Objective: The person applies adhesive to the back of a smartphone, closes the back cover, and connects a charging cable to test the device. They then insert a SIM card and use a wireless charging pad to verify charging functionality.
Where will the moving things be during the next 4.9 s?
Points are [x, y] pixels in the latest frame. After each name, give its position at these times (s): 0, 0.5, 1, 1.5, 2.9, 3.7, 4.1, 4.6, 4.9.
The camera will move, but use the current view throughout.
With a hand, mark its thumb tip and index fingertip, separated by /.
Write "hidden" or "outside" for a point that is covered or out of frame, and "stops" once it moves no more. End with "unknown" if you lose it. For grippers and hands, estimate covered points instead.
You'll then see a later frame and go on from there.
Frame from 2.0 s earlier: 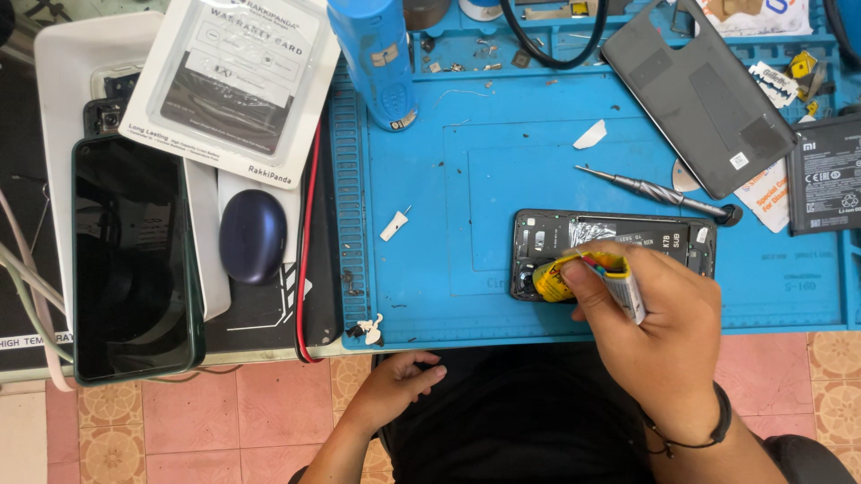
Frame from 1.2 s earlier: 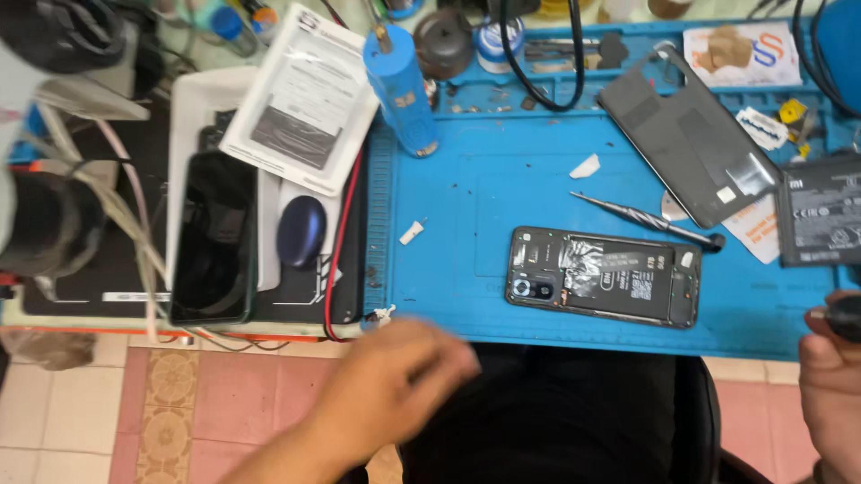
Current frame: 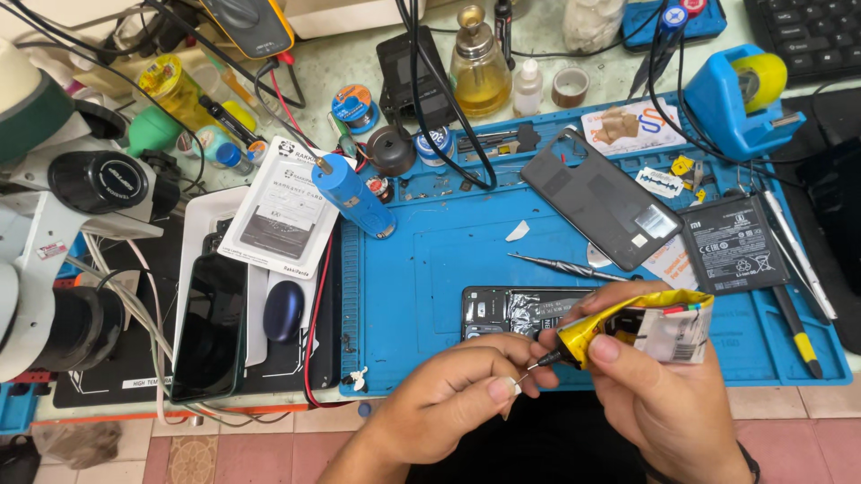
yellow adhesive tube: [635, 327] [641, 329] [586, 331] [496, 331] [405, 238] stops
small white tube cap: [515, 387] [520, 389] [520, 371] hidden [368, 276] stops
phone back cover: [601, 198] [601, 198] [601, 198] [601, 198] [529, 350] [541, 322] stops
left hand: [503, 383]/[513, 408] [511, 385]/[517, 412] [529, 384]/[514, 358] [490, 357]/[472, 295] [551, 400]/[497, 287] [503, 389]/[437, 288] [513, 379]/[451, 285] [507, 366]/[450, 279] [504, 367]/[452, 282]
right hand: [601, 344]/[599, 306] [603, 348]/[601, 310] [556, 358]/[561, 328] [499, 403]/[486, 324] [560, 417]/[537, 357] [548, 370]/[526, 302] [542, 372]/[521, 303] [536, 366]/[517, 299] [534, 367]/[515, 301]

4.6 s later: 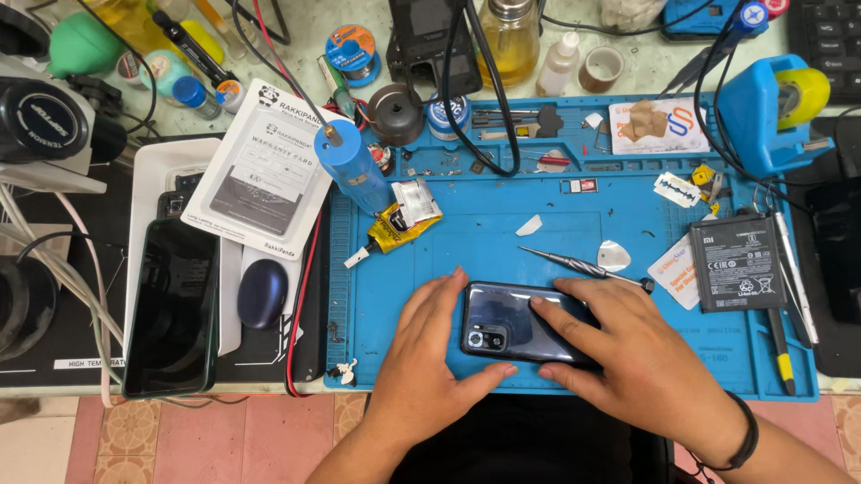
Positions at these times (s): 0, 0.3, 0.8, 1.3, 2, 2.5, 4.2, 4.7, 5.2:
Redmi smartphone: [541, 324] [541, 324] [541, 324] [541, 324] [541, 324] [561, 314] [613, 289] [590, 293] [601, 296]
off-white charging cable: [74, 282] [74, 282] [74, 282] [74, 282] [74, 282] [74, 282] [74, 282] [140, 440] [208, 403]
left hand: [512, 371]/[456, 272] [508, 372]/[459, 275] [502, 361]/[487, 291] [547, 363]/[532, 307] [556, 371]/[550, 310] [495, 422]/[501, 416] [296, 415]/[313, 413] [397, 475]/[417, 462] [479, 450]/[454, 435]
right hand: [544, 375]/[533, 303] [541, 375]/[530, 304] [534, 366]/[530, 303] [577, 375]/[581, 303] [582, 370]/[585, 304] [574, 340]/[581, 257] [659, 274]/[612, 223] [581, 299]/[571, 218] [583, 309]/[558, 234]

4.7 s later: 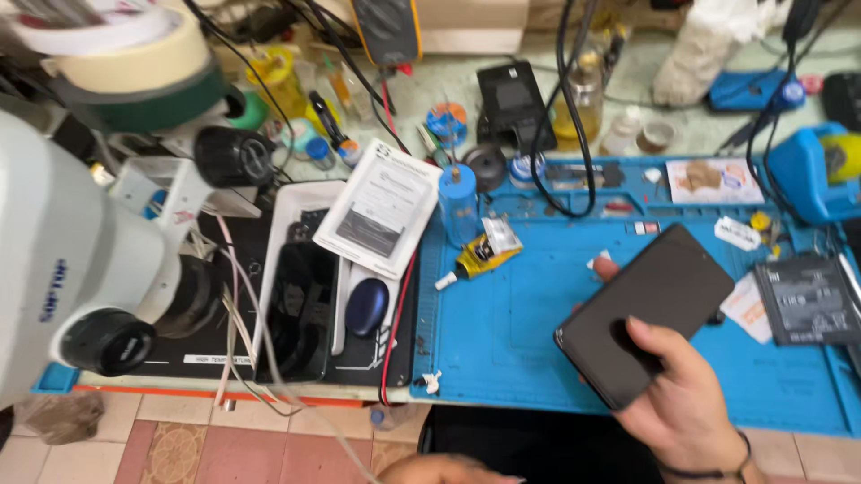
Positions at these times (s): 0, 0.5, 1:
Redmi smartphone: [643, 316] [650, 320] [630, 332]
off-white charging cable: [280, 390] [346, 358] [296, 376]
left hand: outside/[475, 483] [538, 474]/[514, 454] [504, 395]/[472, 386]
right hand: [635, 327]/[621, 262] [637, 335]/[610, 276] [592, 357]/[597, 277]

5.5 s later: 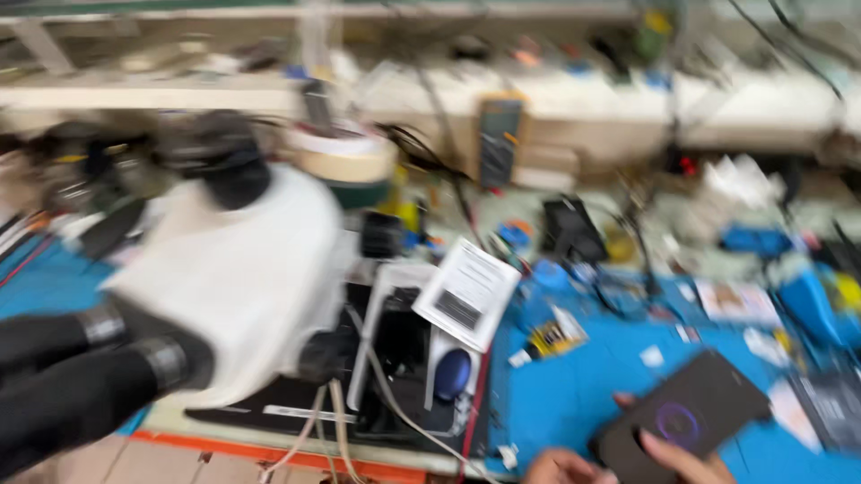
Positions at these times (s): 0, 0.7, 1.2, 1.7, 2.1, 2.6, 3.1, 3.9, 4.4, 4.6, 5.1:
Redmi smartphone: [679, 419] outside outside outside outside outside outside outside outside outside outside
off-white charging cable: [397, 410] [452, 422] [446, 355] stops
left hand: [613, 474]/[590, 461] outside unknown
right hand: [637, 410]/[621, 381] outside/[852, 467] outside/[842, 467] outside/[770, 470] outside/[746, 461] outside outside outside outside/[722, 472] outside/[692, 466] outside

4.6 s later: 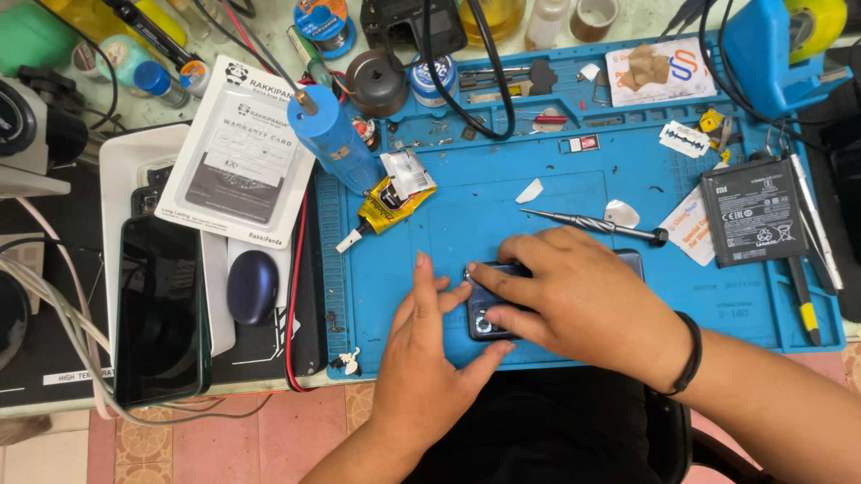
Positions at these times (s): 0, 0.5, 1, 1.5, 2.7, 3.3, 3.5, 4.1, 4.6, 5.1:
Redmi smartphone: [553, 296] [553, 287] [551, 293] [552, 291] [553, 291] [551, 286] [552, 289] [581, 306] [581, 273] [471, 252]
phone back cover: [553, 296] [553, 287] [551, 293] [552, 291] [553, 291] [551, 286] [552, 289] [581, 309] [581, 276] hidden
left hand: [507, 348]/[419, 256] [507, 375]/[438, 265] [486, 331]/[452, 256] [481, 337]/[458, 257] [563, 334]/[550, 282] [566, 346]/[546, 303] [565, 343]/[544, 305] [584, 363]/[565, 319] [530, 318]/[532, 292] [481, 277]/[478, 241]
right hand: [497, 325]/[479, 278] [510, 357]/[471, 323] [571, 369]/[544, 334] [553, 374]/[522, 334] [573, 216]/[568, 192] [571, 315]/[562, 236] [572, 323]/[559, 239] [582, 302]/[568, 266] [626, 203]/[590, 220] [619, 152]/[597, 133]

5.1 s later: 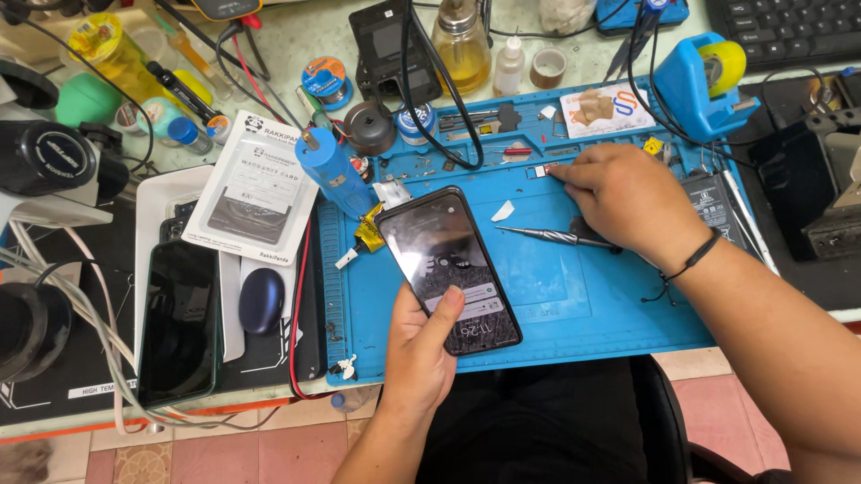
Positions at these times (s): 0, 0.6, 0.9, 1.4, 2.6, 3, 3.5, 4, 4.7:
SIM tray with card: [541, 171] [540, 171] [541, 174] [547, 177] [527, 317] [532, 321] [527, 327] [526, 325] [510, 324]
left hand: [456, 293]/[454, 263] [458, 291]/[458, 269] [460, 293]/[459, 268] [455, 288]/[456, 266] [451, 288]/[451, 267] [449, 287]/[455, 268] [444, 285]/[451, 268] [453, 290]/[447, 271] [445, 290]/[434, 272]
right hand: [573, 188]/[554, 173] [556, 175]/[553, 166] [554, 175]/[557, 165] [562, 181]/[563, 176] [540, 317]/[538, 309] [550, 321]/[551, 320] [543, 331]/[545, 326] [538, 326]/[539, 321] [512, 342]/[523, 325]

